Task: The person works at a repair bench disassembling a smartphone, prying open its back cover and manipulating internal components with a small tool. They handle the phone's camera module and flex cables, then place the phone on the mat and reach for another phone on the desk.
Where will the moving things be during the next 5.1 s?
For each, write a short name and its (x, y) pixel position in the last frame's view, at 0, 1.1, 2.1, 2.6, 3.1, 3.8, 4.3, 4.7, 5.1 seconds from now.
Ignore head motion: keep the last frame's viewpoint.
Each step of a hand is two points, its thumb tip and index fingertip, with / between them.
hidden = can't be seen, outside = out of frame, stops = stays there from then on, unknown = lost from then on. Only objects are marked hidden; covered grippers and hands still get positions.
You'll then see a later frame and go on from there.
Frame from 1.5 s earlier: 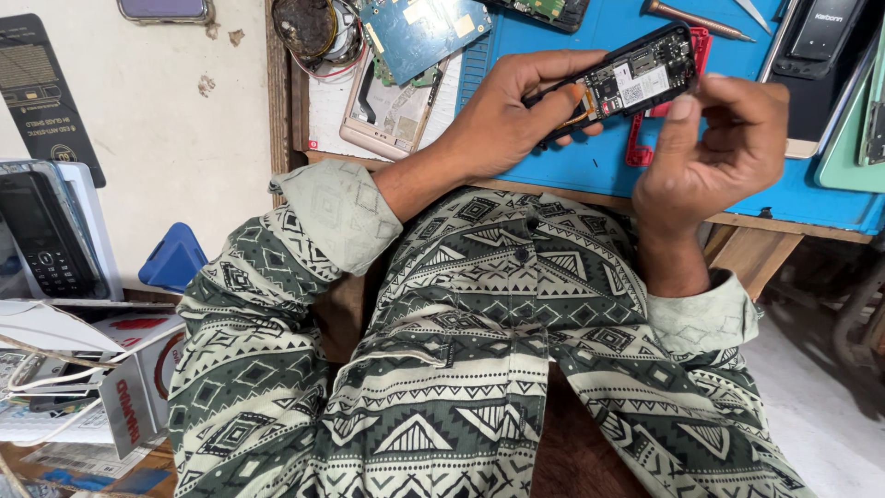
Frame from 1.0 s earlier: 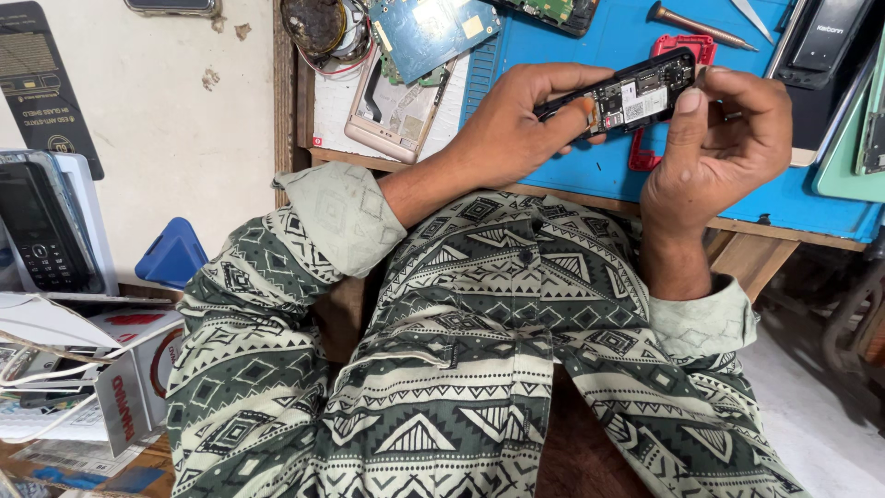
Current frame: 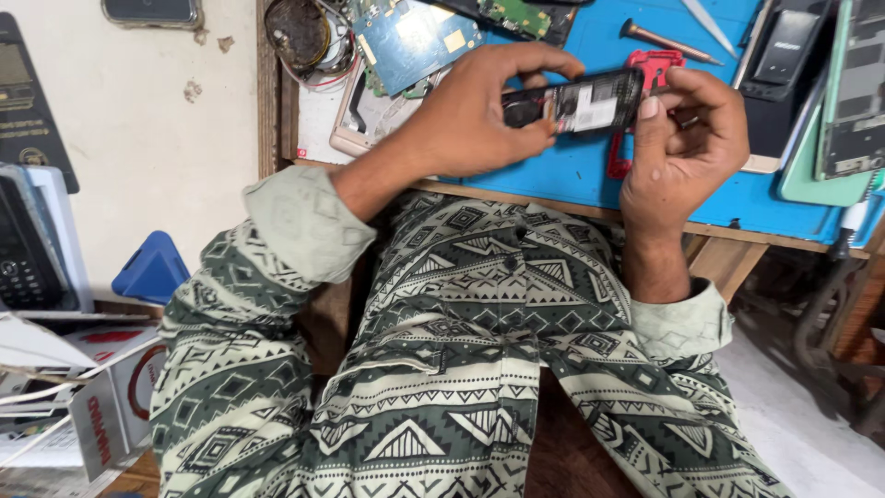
opened black phone with exposed circuit board: (574, 105) (571, 106) (581, 122) (581, 121) (582, 117) (582, 100) (586, 103) (586, 123) (589, 130)
small thin metal blade: hidden hidden (606, 116) (619, 104) (619, 100) (618, 100) (623, 103) (638, 88) (640, 89)
left hand: (545, 126)/(569, 63) (570, 110)/(566, 94) (582, 123)/(576, 105) (583, 126)/(590, 91) (581, 120)/(587, 86) (577, 104)/(570, 21) (580, 113)/(579, 22) (576, 126)/(575, 81) (571, 124)/(561, 99)
right hand: (656, 93)/(681, 74) (614, 117)/(621, 105) (610, 115)/(620, 115) (615, 118)/(620, 117) (627, 111)/(620, 112) (614, 118)/(620, 116) (619, 124)/(627, 119) (633, 109)/(638, 102) (621, 110)/(638, 101)

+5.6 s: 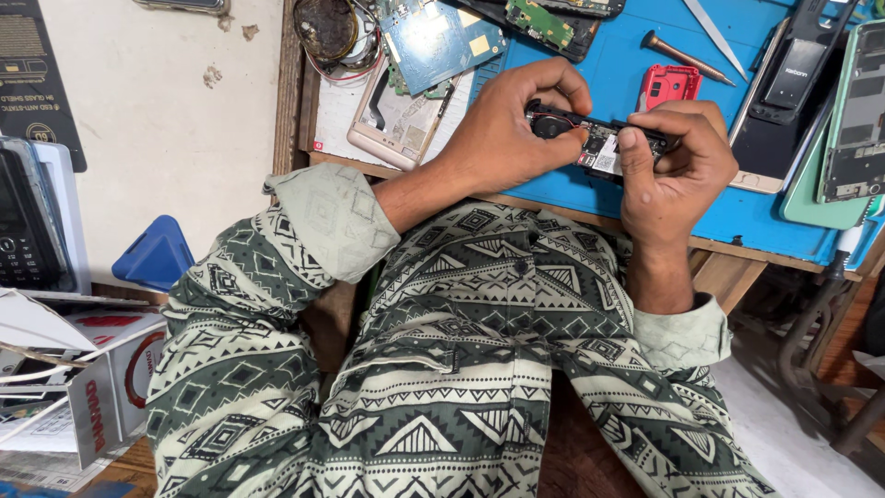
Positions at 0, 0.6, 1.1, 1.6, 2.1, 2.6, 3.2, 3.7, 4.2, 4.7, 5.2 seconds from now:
opened black phone with exposed circuit board: (595, 142) (590, 140) (588, 140) (590, 143) (589, 144) (583, 147) (581, 132) (567, 135) (566, 139) (563, 147) (563, 135)
small thin metal blade: (643, 105) (643, 109) (648, 116) (648, 128) (647, 130) (643, 137) (644, 131) (617, 116) (598, 122) stops
left hand: (585, 137)/(578, 112) (584, 126)/(578, 114) (582, 131)/(583, 116) (583, 140)/(584, 122) (580, 139)/(584, 120) (572, 144)/(575, 131) (584, 134)/(589, 81) (585, 131)/(598, 69) (587, 135)/(604, 70) (584, 143)/(602, 63) (581, 130)/(586, 31)
right hand: (624, 123)/(638, 121) (619, 131)/(636, 126) (614, 137)/(637, 131) (606, 152)/(637, 145) (602, 154)/(635, 145) (594, 165)/(624, 156) (608, 149)/(636, 143) (609, 134)/(614, 121) (597, 138)/(601, 131) (596, 139)/(600, 140) (593, 131)/(597, 135)

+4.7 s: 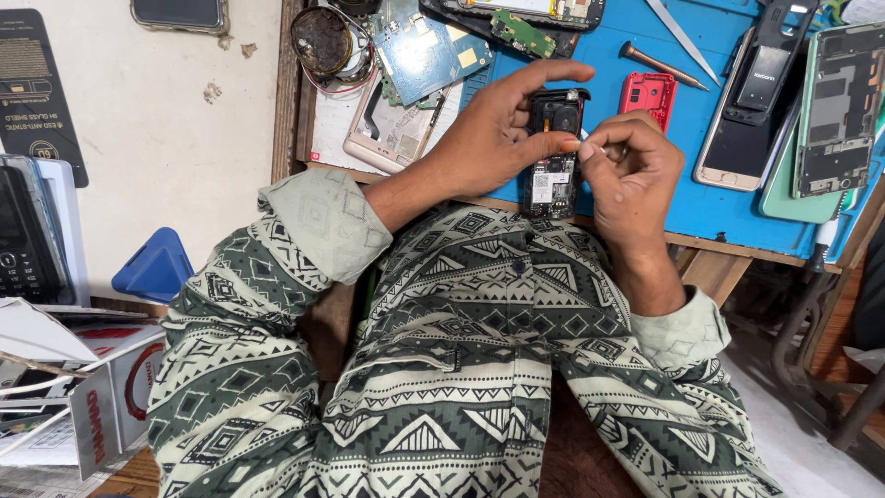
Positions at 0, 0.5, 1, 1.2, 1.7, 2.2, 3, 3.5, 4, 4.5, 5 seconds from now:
opened black phone with exposed circuit board: (552, 152) (551, 142) (550, 140) (547, 137) (546, 130) (549, 131) (546, 137) stops
small thin metal blade: (584, 136) (580, 130) (583, 125) (596, 114) (580, 125) (569, 128) (567, 134) stops
left hand: (571, 148)/(585, 72) (568, 136)/(568, 43) (573, 137)/(574, 35) (570, 132)/(567, 40) (566, 125)/(545, 23) (568, 124)/(542, 22) (566, 134)/(544, 40) (566, 136)/(545, 38) (561, 136)/(542, 35) (562, 137)/(545, 36) (564, 141)/(555, 40)
right hand: (583, 144)/(586, 146) (579, 137)/(584, 141) (579, 137)/(588, 133) (595, 127)/(597, 122) (584, 128)/(588, 122) (576, 136)/(582, 130) (571, 138)/(578, 130) (575, 141)/(581, 136) stops

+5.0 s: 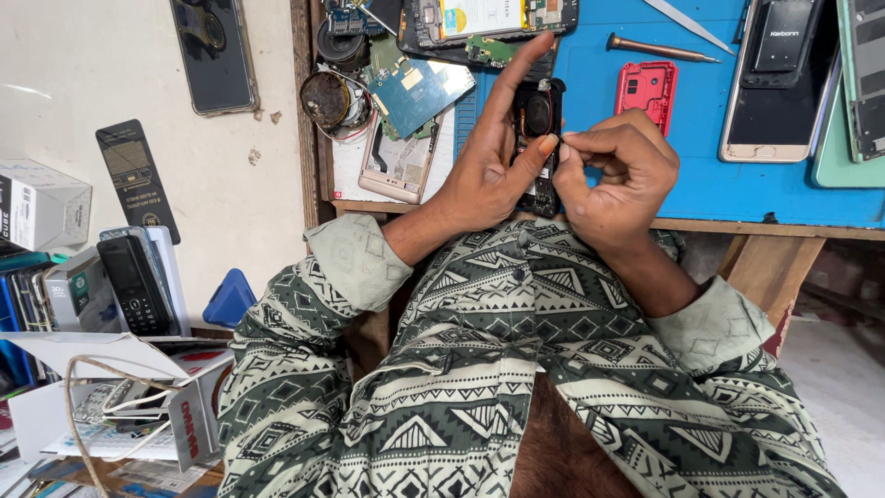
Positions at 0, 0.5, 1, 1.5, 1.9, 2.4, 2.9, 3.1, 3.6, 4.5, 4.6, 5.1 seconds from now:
left hand: (554, 143)/(527, 50) (555, 140)/(530, 48) (550, 147)/(542, 64) (553, 144)/(544, 70) (557, 139)/(546, 71) (557, 142)/(544, 75) (552, 143)/(546, 72) (551, 142)/(546, 70) (555, 145)/(546, 77) (553, 146)/(546, 76) (553, 146)/(546, 76) (553, 147)/(543, 85)

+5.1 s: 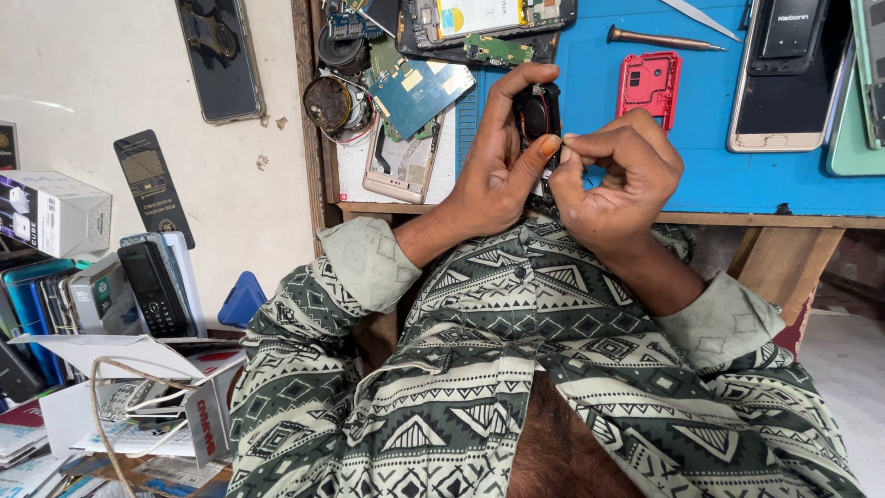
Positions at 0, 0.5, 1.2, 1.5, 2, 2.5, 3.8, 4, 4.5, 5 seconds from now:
left hand: (556, 142)/(544, 79) (549, 147)/(538, 78) (548, 149)/(536, 81) (548, 150)/(538, 81) (543, 142)/(533, 63) (547, 142)/(537, 48) (553, 143)/(537, 58) (554, 144)/(539, 58) (549, 149)/(546, 63) (549, 150)/(550, 65)
right hand: (570, 151)/(575, 144) (568, 152)/(574, 144) (564, 153)/(570, 146) (565, 150)/(571, 145) (574, 138)/(586, 125) (580, 133)/(585, 125) (573, 143)/(578, 133) stops

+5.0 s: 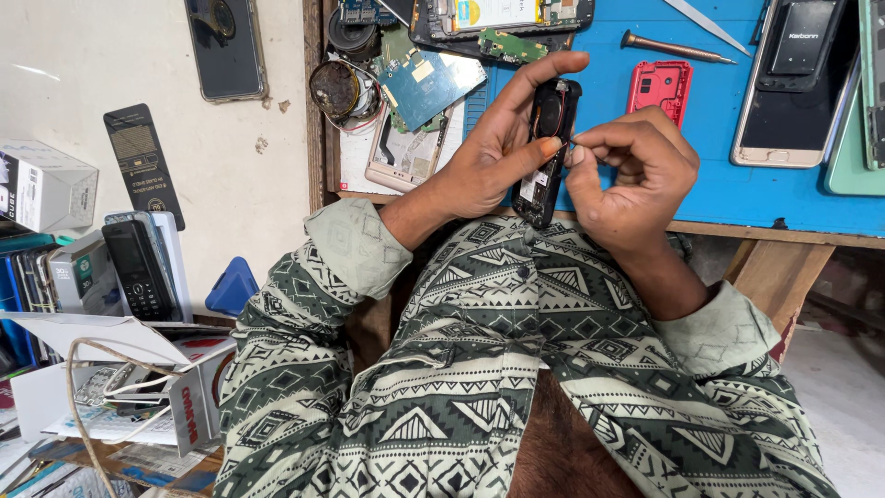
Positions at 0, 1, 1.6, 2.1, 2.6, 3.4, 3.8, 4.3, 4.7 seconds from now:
left hand: (558, 150)/(565, 66) (563, 150)/(565, 78) (563, 152)/(572, 81) (563, 151)/(573, 83) (562, 150)/(573, 85) (556, 151)/(571, 89) (553, 152)/(570, 90) (556, 152)/(563, 88) (554, 148)/(556, 74)

